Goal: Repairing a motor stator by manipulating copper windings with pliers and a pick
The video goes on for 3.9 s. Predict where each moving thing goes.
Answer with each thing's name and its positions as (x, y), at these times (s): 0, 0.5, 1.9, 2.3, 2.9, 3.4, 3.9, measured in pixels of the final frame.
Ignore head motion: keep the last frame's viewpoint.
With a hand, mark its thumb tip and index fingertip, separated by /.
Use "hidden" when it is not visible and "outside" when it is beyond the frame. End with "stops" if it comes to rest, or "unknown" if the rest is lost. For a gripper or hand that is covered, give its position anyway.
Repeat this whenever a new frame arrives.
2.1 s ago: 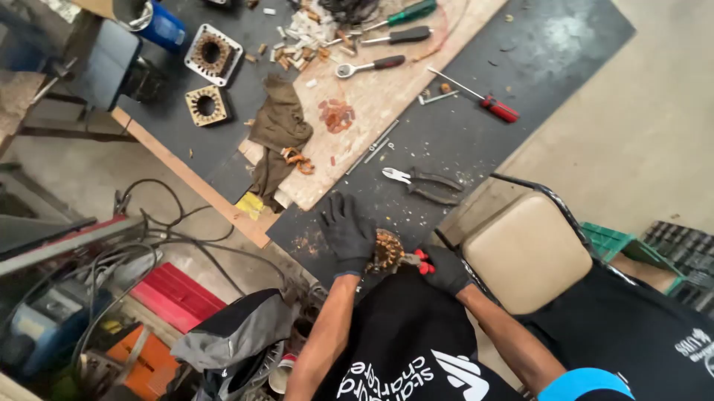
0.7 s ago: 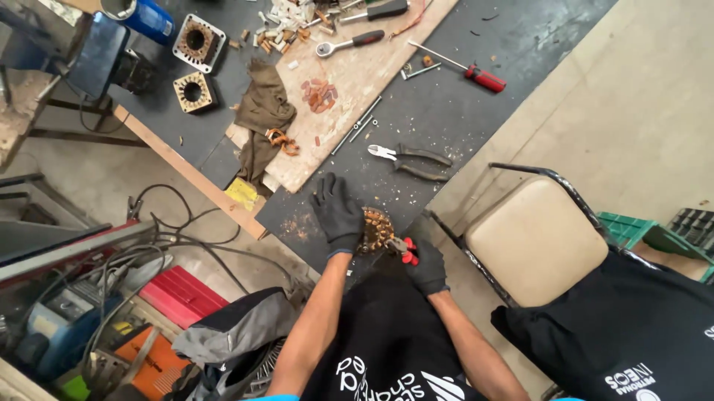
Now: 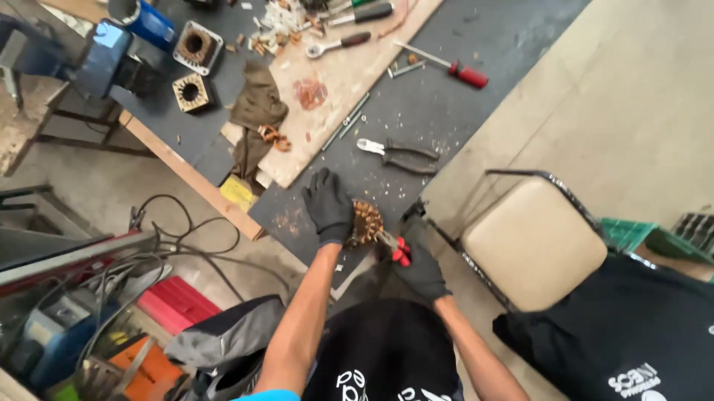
red-handled pliers: (398, 250) (399, 234) (394, 237) (393, 234) (391, 238) (391, 242) (396, 233)
round stator with copper windings: (361, 223) (357, 224) (356, 224) (356, 225) (354, 226) (354, 218) (347, 202)
left hand: (342, 196)/(335, 176) (330, 202)/(319, 182) (345, 197)/(335, 173) (341, 195)/(337, 174) (340, 193)/(338, 177) (349, 179)/(346, 162) (354, 153)/(347, 142)
right hand: (391, 267)/(402, 252) (392, 246)/(398, 221) (393, 241)/(403, 232) (391, 236)/(403, 230) (383, 243)/(397, 233) (391, 252)/(382, 250) (402, 240)/(401, 249)

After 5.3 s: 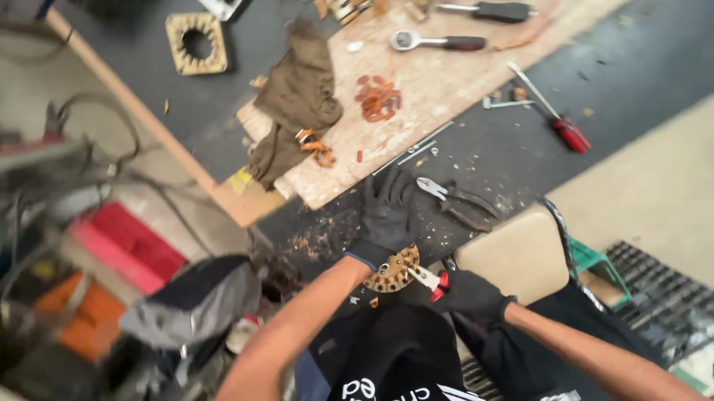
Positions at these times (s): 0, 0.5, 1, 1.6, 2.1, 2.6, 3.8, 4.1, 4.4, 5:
red-handled pliers: (436, 284) (438, 284) (425, 283) (419, 295) (398, 291) (413, 314) (426, 317) (405, 310) (431, 341) outside
small bent copper winding piece: hidden hidden hidden hidden hidden hidden hidden (385, 289) (430, 313) outside
left hand: (416, 216)/(412, 186) (412, 218)/(416, 186) (417, 214)/(408, 189) (399, 237)/(395, 229) (391, 241)/(390, 243) (398, 230)/(399, 224) (410, 224)/(409, 218) (411, 224)/(412, 206) (415, 232)/(423, 203) (420, 234)/(426, 231)
right hand: (430, 305)/(440, 295) (438, 283)/(446, 285) (424, 279)/(433, 283) (421, 293)/(425, 296) (412, 278)/(416, 277) (409, 318)/(425, 311) (426, 319)/(432, 318) (404, 315)/(405, 304) (416, 353)/(422, 347) outside

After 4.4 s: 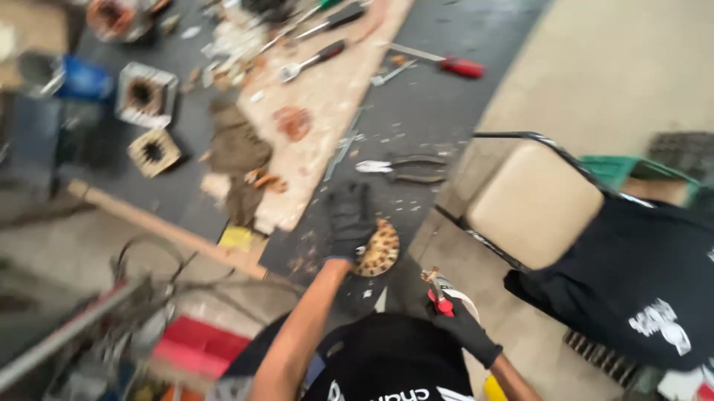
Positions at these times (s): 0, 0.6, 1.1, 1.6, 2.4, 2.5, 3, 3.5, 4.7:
red-handled pliers: (441, 300) outside (492, 390) (466, 379) (443, 327) (429, 325) (334, 290) (324, 291) (362, 307)
bunch of copper coil scraps: (266, 180) (266, 180) (266, 180) (266, 180) (266, 180) (266, 180) (266, 180) (270, 187) (280, 188)
small bent copper winding piece: (428, 275) (495, 386) (483, 363) (466, 326) (411, 261) (402, 262) (314, 248) (311, 247) hidden
left hand: (374, 210)/(365, 183) (374, 208)/(378, 204) (372, 242)/(373, 223) (477, 391)/(485, 367) (348, 259)/(327, 239) (335, 252)/(323, 232) (250, 180)/(239, 178) (253, 188)/(255, 182) (273, 183)/(272, 179)
right hand: (432, 316)/(435, 309) outside outside/(480, 398) outside/(459, 400) (464, 367)/(425, 328) (447, 364)/(425, 347) (334, 318)/(331, 296) (324, 320)/(319, 293) (359, 337)/(356, 312)

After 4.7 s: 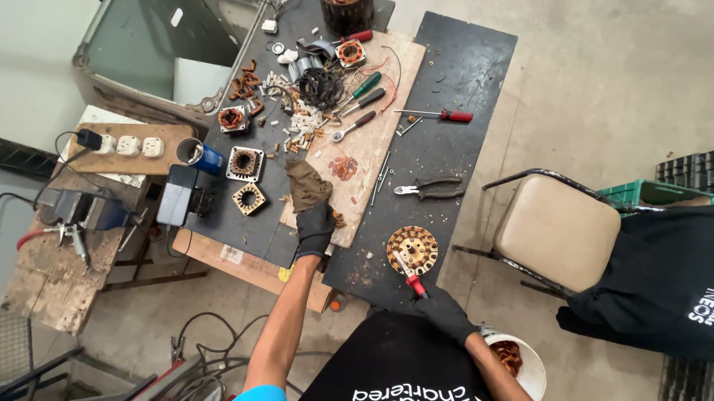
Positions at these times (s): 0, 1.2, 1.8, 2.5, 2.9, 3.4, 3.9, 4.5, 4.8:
red-handled pliers: (414, 282) (402, 273) (396, 269) (401, 280) (398, 279) (409, 276) (420, 265) (435, 273) (445, 274)
bunch of copper coil scraps: (336, 218) (366, 231) hidden hidden hidden hidden hidden hidden hidden
small bent copper winding piece: hidden (380, 238) (376, 240) (380, 209) (380, 209) (380, 209) (380, 209) (380, 209) hidden
left hand: (330, 213)/(330, 211) (356, 231)/(363, 222) (361, 239)/(365, 226) (365, 256)/(366, 256) (367, 251)/(368, 258) (354, 248)/(354, 244) (362, 253)/(361, 258) (368, 215)/(368, 206) (384, 204)/(389, 187)
right hand: (416, 304)/(409, 291) (403, 304)/(392, 284) (401, 301)/(390, 287) (417, 303)/(403, 296) (405, 300)/(397, 283) (416, 298)/(412, 291) (422, 290)/(414, 281) (438, 299)/(431, 292) (446, 302)/(440, 295)

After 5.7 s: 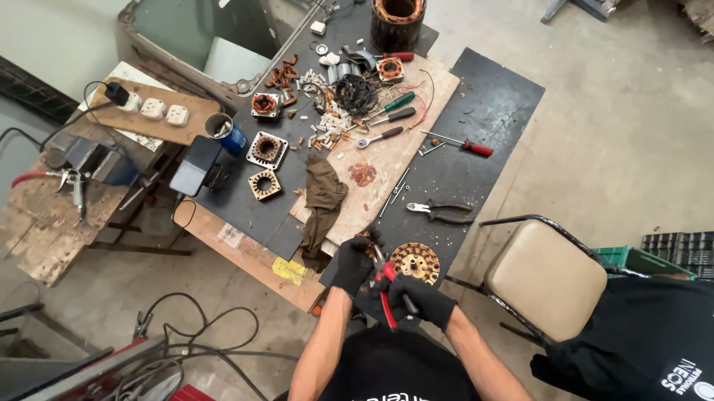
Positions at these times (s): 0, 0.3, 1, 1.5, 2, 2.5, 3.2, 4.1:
red-handled pliers: (387, 274) (403, 286) (433, 297) (436, 303) (433, 304) (429, 305) (436, 308) (460, 305)
brown rag: (324, 197) (324, 197) (324, 197) (324, 189) (296, 173) (295, 174) (295, 174) (300, 185)
bunch of copper coil scraps: (368, 236) (350, 219) (340, 219) (337, 212) (333, 205) (329, 198) stops
left hand: (368, 241)/(370, 234) (354, 224)/(349, 209) (336, 199)/(341, 204) (350, 216)/(345, 221) (328, 189)/(316, 173) (320, 179)/(331, 184) (311, 199)/(319, 181) (405, 271)/(399, 270)
right hand: (383, 292)/(382, 298) (408, 313)/(395, 304) (432, 323)/(416, 312) (435, 328)/(421, 314) (430, 328)/(420, 317) (427, 329)/(417, 315) (432, 332)/(417, 317) (455, 327)/(447, 311)

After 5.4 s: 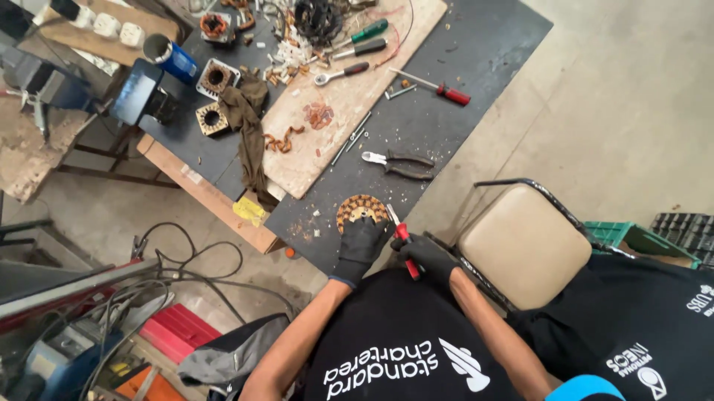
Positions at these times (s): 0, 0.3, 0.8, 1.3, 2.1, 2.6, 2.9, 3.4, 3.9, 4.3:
red-handled pliers: (402, 235) (405, 238) (411, 244) (417, 245) (395, 251) (398, 255) (399, 253) (400, 261) (396, 256) (400, 250)
left hand: (380, 225)/(373, 220) (388, 221)/(381, 222) (401, 207)/(393, 218) (378, 222)/(376, 214) (366, 214)/(363, 190) (375, 219)/(380, 197) stops
right hand: (397, 256)/(391, 247) (407, 258)/(397, 251) (407, 263)/(407, 258) (418, 270)/(408, 257) (409, 270)/(392, 264) (411, 267)/(394, 263) (412, 270)/(394, 267) (415, 284)/(400, 277) (414, 271)/(395, 266) (416, 262)/(399, 259)

